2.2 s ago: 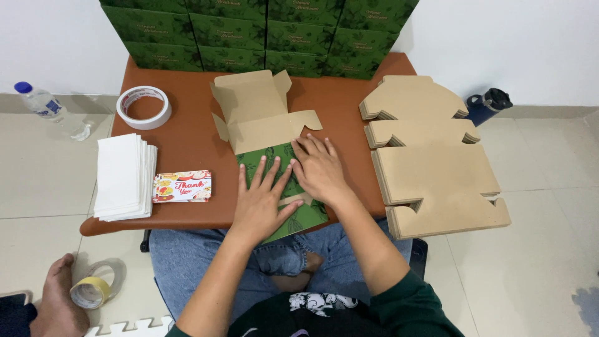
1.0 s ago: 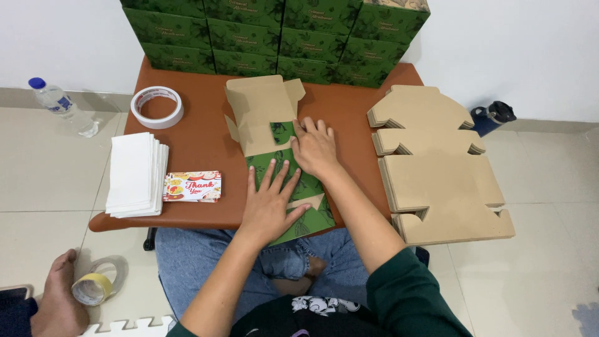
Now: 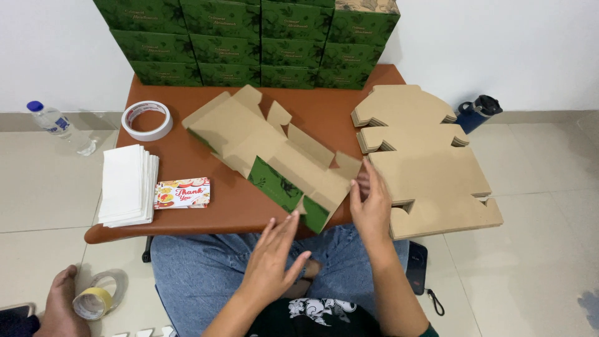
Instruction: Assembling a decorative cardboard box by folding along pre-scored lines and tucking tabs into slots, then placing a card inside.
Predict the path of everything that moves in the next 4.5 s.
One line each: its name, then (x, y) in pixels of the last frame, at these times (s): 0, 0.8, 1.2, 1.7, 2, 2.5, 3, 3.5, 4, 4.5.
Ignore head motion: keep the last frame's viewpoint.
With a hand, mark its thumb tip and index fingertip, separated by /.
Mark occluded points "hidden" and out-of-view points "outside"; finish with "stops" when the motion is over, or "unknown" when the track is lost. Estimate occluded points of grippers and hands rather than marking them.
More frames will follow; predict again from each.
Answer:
green and kraft cardboard box: (273, 157) (272, 151) (268, 152) (266, 150) (264, 151) (299, 152) (286, 156) stops
left hand: (308, 253)/(296, 214) (284, 175)/(289, 176) (284, 175)/(292, 173) (280, 177)/(284, 184) (287, 174)/(287, 185) (277, 182)/(284, 191) (299, 229)/(297, 193) (292, 232)/(290, 228) (289, 215)/(284, 217) (286, 212)/(282, 215)
right hand: (354, 184)/(366, 160) (316, 206)/(317, 206) (308, 194)/(310, 191) (303, 192)/(302, 185) (300, 194)/(298, 188) (364, 196)/(352, 192) (308, 217)/(301, 216) (311, 199)/(307, 194) (314, 186)/(309, 189) (308, 187)/(301, 188)

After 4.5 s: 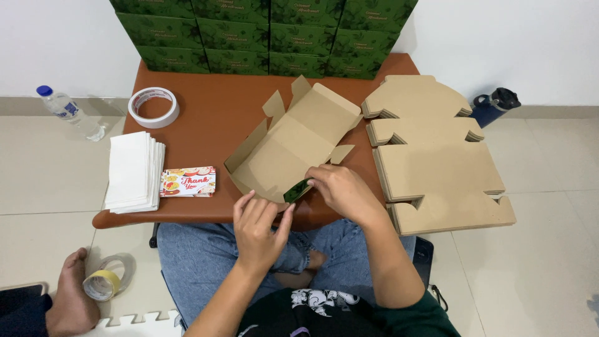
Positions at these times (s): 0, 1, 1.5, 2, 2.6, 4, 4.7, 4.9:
green and kraft cardboard box: (291, 150) (291, 142) (304, 140) (301, 144) (296, 138) (298, 148) (302, 145) (302, 142)
left hand: (291, 205)/(287, 208) (301, 189)/(300, 169) (281, 185)/(280, 181) (319, 205)/(307, 189) (299, 182)/(297, 183) (261, 193)/(274, 176) (262, 189)/(284, 172) (263, 174)/(278, 167)
right hand: (315, 181)/(307, 181) (314, 182)/(300, 185) (323, 193)/(318, 184) (360, 158)/(357, 128) (331, 163)/(324, 165) (335, 172)/(324, 167) (332, 184)/(327, 171) (297, 200)/(295, 180)

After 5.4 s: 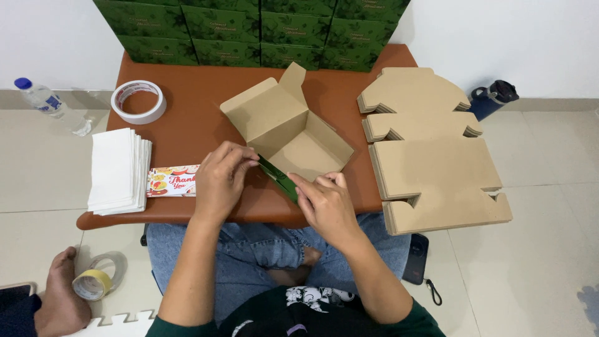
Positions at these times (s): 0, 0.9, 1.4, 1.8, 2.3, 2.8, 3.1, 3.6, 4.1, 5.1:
Thank You card: (174, 181) (174, 181) (174, 181) (174, 181) (174, 181) (174, 181) (174, 181) (180, 181) (184, 191) (301, 152)
left hand: (255, 160)/(255, 162) (285, 177)/(287, 168) (301, 206)/(293, 181) (275, 184)/(275, 182) (255, 187)/(254, 170) (173, 200)/(172, 185) (171, 196)/(174, 185) (149, 198)/(146, 193) (158, 203)/(143, 183) (277, 148)/(278, 141)
right hand: (300, 190)/(291, 178) (294, 191)/(285, 178) (321, 187)/(308, 185) (328, 182)/(318, 181) (308, 189)/(301, 183) (190, 190)/(182, 175) (195, 185)/(187, 179) (197, 186)/(193, 185) (198, 202)/(190, 201) (328, 154)/(327, 138)

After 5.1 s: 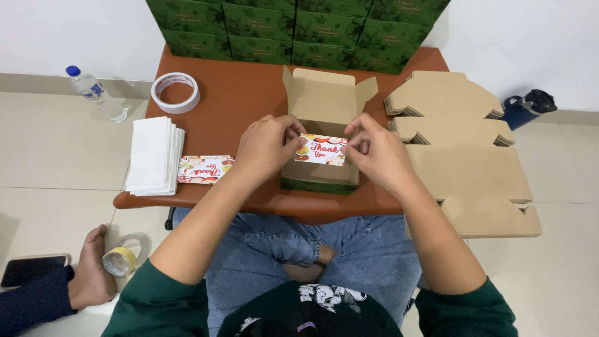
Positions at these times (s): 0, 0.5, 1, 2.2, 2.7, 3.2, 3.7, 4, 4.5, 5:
green and kraft cardboard box: (321, 133) (321, 133) (321, 133) (320, 133) (320, 144) (324, 163) stops
Thank You card: (322, 150) (319, 163) (319, 161) (313, 161) (313, 161) hidden hidden hidden hidden hidden
left hand: (298, 145)/(299, 138) (296, 149)/(301, 149) (295, 144)/(300, 146) (286, 60)/(285, 59) (291, 112)/(287, 81) (282, 172)/(293, 149) (293, 188)/(297, 164) (294, 185)/(300, 169) (294, 185)/(297, 169) (293, 188)/(297, 175)
right hand: (349, 153)/(348, 137) (335, 148)/(330, 143) (331, 145)/(327, 145) (368, 70)/(368, 61) (368, 111)/(376, 91) (365, 170)/(365, 151) (350, 185)/(352, 165) (349, 183)/(349, 169) (350, 191)/(349, 177) (352, 190)/(350, 184)

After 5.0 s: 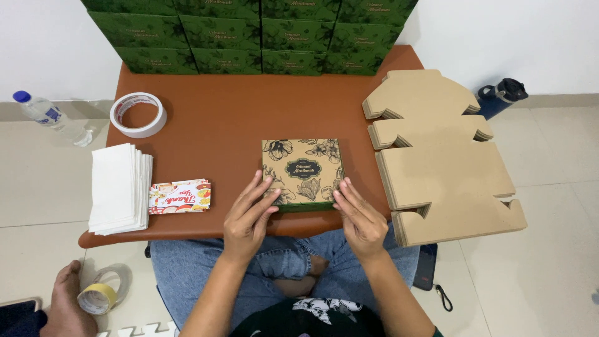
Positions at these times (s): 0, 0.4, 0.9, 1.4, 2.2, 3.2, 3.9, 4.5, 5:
green and kraft cardboard box: (302, 174) (303, 171) (303, 164) (405, 36) outside outside hidden hidden hidden
left hand: (276, 203)/(279, 190) (276, 199)/(278, 181) (272, 207)/(269, 177) (346, 78)/(363, 36) outside (321, 115)/(317, 84) (288, 168)/(282, 144) (349, 190)/(351, 178) (404, 240)/(401, 212)
right hand: (336, 200)/(334, 194) (333, 198)/(331, 187) (330, 206)/(335, 181) (419, 97)/(436, 58) outside (355, 110)/(361, 64) (299, 172)/(304, 147) (395, 198)/(384, 172) (490, 227)/(476, 199)

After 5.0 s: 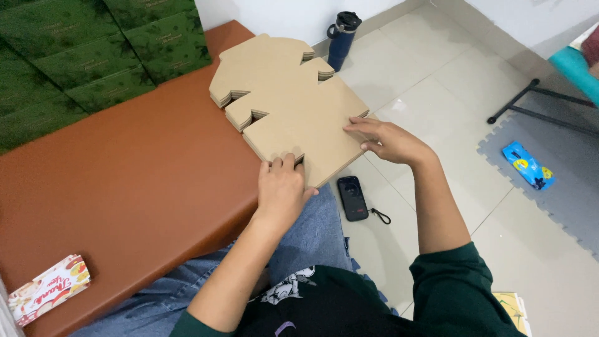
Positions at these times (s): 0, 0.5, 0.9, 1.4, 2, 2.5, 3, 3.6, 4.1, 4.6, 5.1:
flat die-cut cardboard box blank: (295, 108) (289, 107) (284, 99) (277, 100) (153, 203) (138, 192) (142, 183) (140, 180) (141, 179) (136, 189) (146, 211)
left hand: (311, 194)/(296, 172) (316, 172)/(296, 165) (302, 151)/(296, 153) (283, 143)/(287, 135) (154, 301)/(145, 279) (135, 242)/(124, 242) (139, 238)/(110, 233) (122, 247)/(87, 232) (119, 248)/(118, 234) (185, 268)/(131, 235) (129, 313)/(137, 270)
right hand: (366, 147)/(346, 129) (354, 158)/(343, 130) (356, 141)/(342, 139) (344, 125)/(334, 112) (220, 245)/(201, 235) (202, 208)/(195, 195) (205, 200)/(206, 171) (145, 264)/(134, 225) (187, 239)/(179, 201) (213, 231)/(218, 177) (263, 215)/(241, 206)

